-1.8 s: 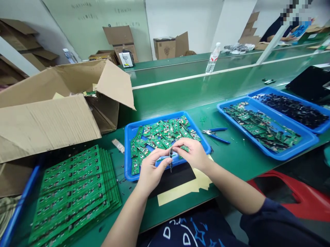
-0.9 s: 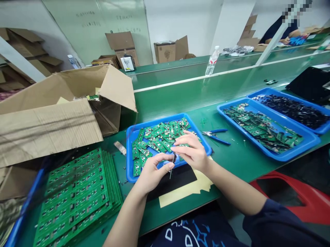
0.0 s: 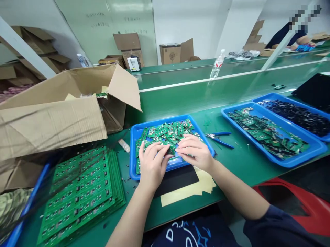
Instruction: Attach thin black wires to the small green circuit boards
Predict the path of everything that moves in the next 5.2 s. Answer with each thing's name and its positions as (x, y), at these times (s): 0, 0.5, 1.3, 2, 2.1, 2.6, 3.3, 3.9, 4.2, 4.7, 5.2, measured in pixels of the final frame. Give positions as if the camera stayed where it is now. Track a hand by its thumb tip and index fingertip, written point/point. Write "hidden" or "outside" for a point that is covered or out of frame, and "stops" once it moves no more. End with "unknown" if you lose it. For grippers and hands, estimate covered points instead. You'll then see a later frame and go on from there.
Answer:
small green circuit board: (170, 150) (171, 154) (173, 153) (171, 168) (173, 168) (179, 167) (252, 134) hidden hidden hidden hidden
thin black strip: (179, 155) (179, 155) (176, 153) (173, 140) (173, 141) (169, 145) hidden hidden hidden (166, 147) (170, 151)
left hand: (169, 155)/(170, 147) (169, 156)/(173, 150) (173, 157)/(175, 150) (170, 156)/(173, 162) (172, 156)/(175, 162) (175, 152)/(176, 157) (169, 151)/(172, 149) (167, 155)/(169, 153) (161, 149)/(161, 146) (164, 149)/(164, 145) (159, 150)/(166, 149)
right hand: (178, 154)/(175, 155) (196, 143)/(181, 135) (175, 156)/(177, 155) (176, 158)/(181, 132) (176, 155)/(180, 133) (175, 153)/(170, 136) (254, 126)/(258, 116) (194, 143)/(194, 122) (172, 149)/(165, 133) (171, 158)/(172, 150) (182, 150)/(174, 142)

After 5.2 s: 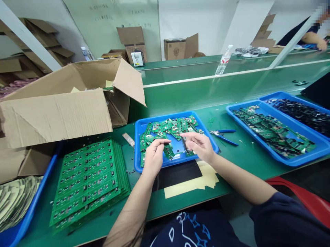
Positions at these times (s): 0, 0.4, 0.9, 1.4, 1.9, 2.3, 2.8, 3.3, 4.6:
small green circuit board: (188, 148) (175, 156) (174, 157) (173, 157) (174, 159) (175, 161) stops
left hand: (163, 144)/(170, 143) (174, 148)/(174, 150) (173, 147)/(175, 149) (176, 151)/(169, 136) (175, 148)/(178, 146) (176, 151)/(180, 148) (176, 152)/(181, 148) (177, 151)/(182, 150) (176, 148)/(181, 148)
right hand: (187, 144)/(180, 137) (181, 147)/(173, 146) (179, 150)/(180, 152) (180, 144)/(183, 142) (180, 145)/(182, 145) (179, 152)/(183, 156) (182, 152)/(185, 156) stops

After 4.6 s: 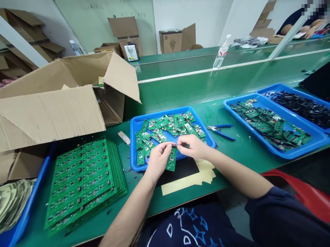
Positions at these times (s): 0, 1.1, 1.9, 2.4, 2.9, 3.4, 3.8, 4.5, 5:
small green circuit board: (172, 159) (173, 147) (171, 144) (171, 143) (172, 143) (173, 146) (175, 147) (177, 154) (175, 146)
thin black strip: (175, 145) (175, 142) (179, 147) (183, 148) (180, 147) (178, 148) hidden hidden hidden
left hand: (172, 145)/(177, 145) (176, 148)/(175, 137) (171, 147)/(171, 140) (171, 146)/(170, 141) (171, 146)/(171, 140) (174, 147)/(172, 142) (175, 147)/(176, 144) (177, 152)/(179, 148) (176, 150)/(177, 142)
right hand: (178, 148)/(182, 151) (175, 141)/(177, 141) (180, 134)/(174, 137) (177, 147)/(170, 141) (177, 147)/(170, 140) (176, 147)/(177, 147) (177, 143)/(176, 144) (182, 140)/(178, 140) (180, 139)/(181, 142)

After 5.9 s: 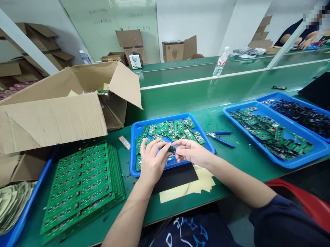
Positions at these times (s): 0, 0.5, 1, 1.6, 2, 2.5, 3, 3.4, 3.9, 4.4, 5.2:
small green circuit board: (171, 150) (171, 149) (173, 151) (174, 165) (184, 167) (270, 140) (302, 145) hidden hidden hidden hidden
black sheet with yellow backing: (175, 178) (175, 178) (175, 178) (175, 178) (175, 178) (175, 178) (175, 178) (171, 176) (175, 188) (172, 193) (174, 187)
left hand: (169, 152)/(171, 145) (171, 153)/(170, 146) (170, 151)/(176, 153) (172, 150)/(174, 158) (180, 155)/(181, 159) (186, 165)/(188, 160) (179, 190)/(179, 179) (168, 198)/(169, 180) (174, 208)/(168, 189) (168, 218)/(163, 199) (168, 221)/(164, 200)
right hand: (175, 152)/(172, 146) (176, 152)/(176, 151) (179, 151)/(178, 149) (177, 152)/(174, 132) (180, 156)/(176, 134) (277, 135)/(289, 124) (288, 139)/(296, 130) (216, 149)/(213, 149) (215, 153)/(219, 152) (192, 172)/(187, 174) (154, 192)/(145, 190)

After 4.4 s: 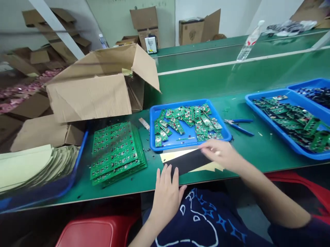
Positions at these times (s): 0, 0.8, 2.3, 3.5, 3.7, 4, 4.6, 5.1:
small green circuit board: hidden hidden hidden (186, 134) (187, 136) (185, 137) (186, 140) (189, 139)
thin black strip: hidden hidden hidden (200, 136) (199, 138) (198, 138) (196, 130) (202, 124)
black sheet with yellow backing: (188, 163) (189, 160) (188, 155) stops
left hand: (181, 184)/(177, 170) (181, 186)/(178, 171) (189, 169)/(183, 152) (188, 124)/(185, 126) (190, 128)/(188, 127) (188, 130)/(185, 129) (188, 130)/(184, 133) (189, 129)/(185, 132)
right hand: (206, 150)/(201, 151) (169, 164)/(161, 162) (268, 102)/(276, 100) (194, 129)/(192, 129) (192, 128)/(190, 128) (193, 128)/(190, 123) (196, 130)/(193, 131) (217, 114)/(218, 115)

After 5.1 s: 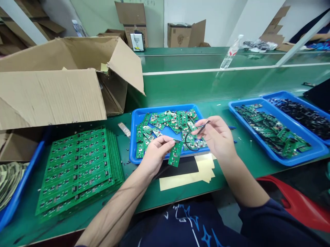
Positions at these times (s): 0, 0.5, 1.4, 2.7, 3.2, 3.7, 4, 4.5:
small green circuit board: (175, 154) (182, 158) (175, 154) (180, 152) (174, 152) (172, 151) (176, 153) (175, 141)
thin black strip: (190, 136) (185, 137) (176, 141) (175, 141) (175, 141) (174, 139) (178, 142) (179, 135)
left hand: (176, 142)/(172, 144) (185, 150)/(182, 150) (176, 142)/(171, 144) (176, 146)/(172, 143) (174, 144)/(172, 144) (172, 141)/(168, 143) (176, 146)/(174, 147) (172, 145)/(173, 144)
right hand: (206, 125)/(207, 126) (192, 133)/(193, 131) (179, 146)/(176, 148) (180, 142)/(178, 146) (178, 143)/(179, 145) (180, 141)/(178, 142) (183, 139)/(178, 141) (181, 144)/(178, 143)

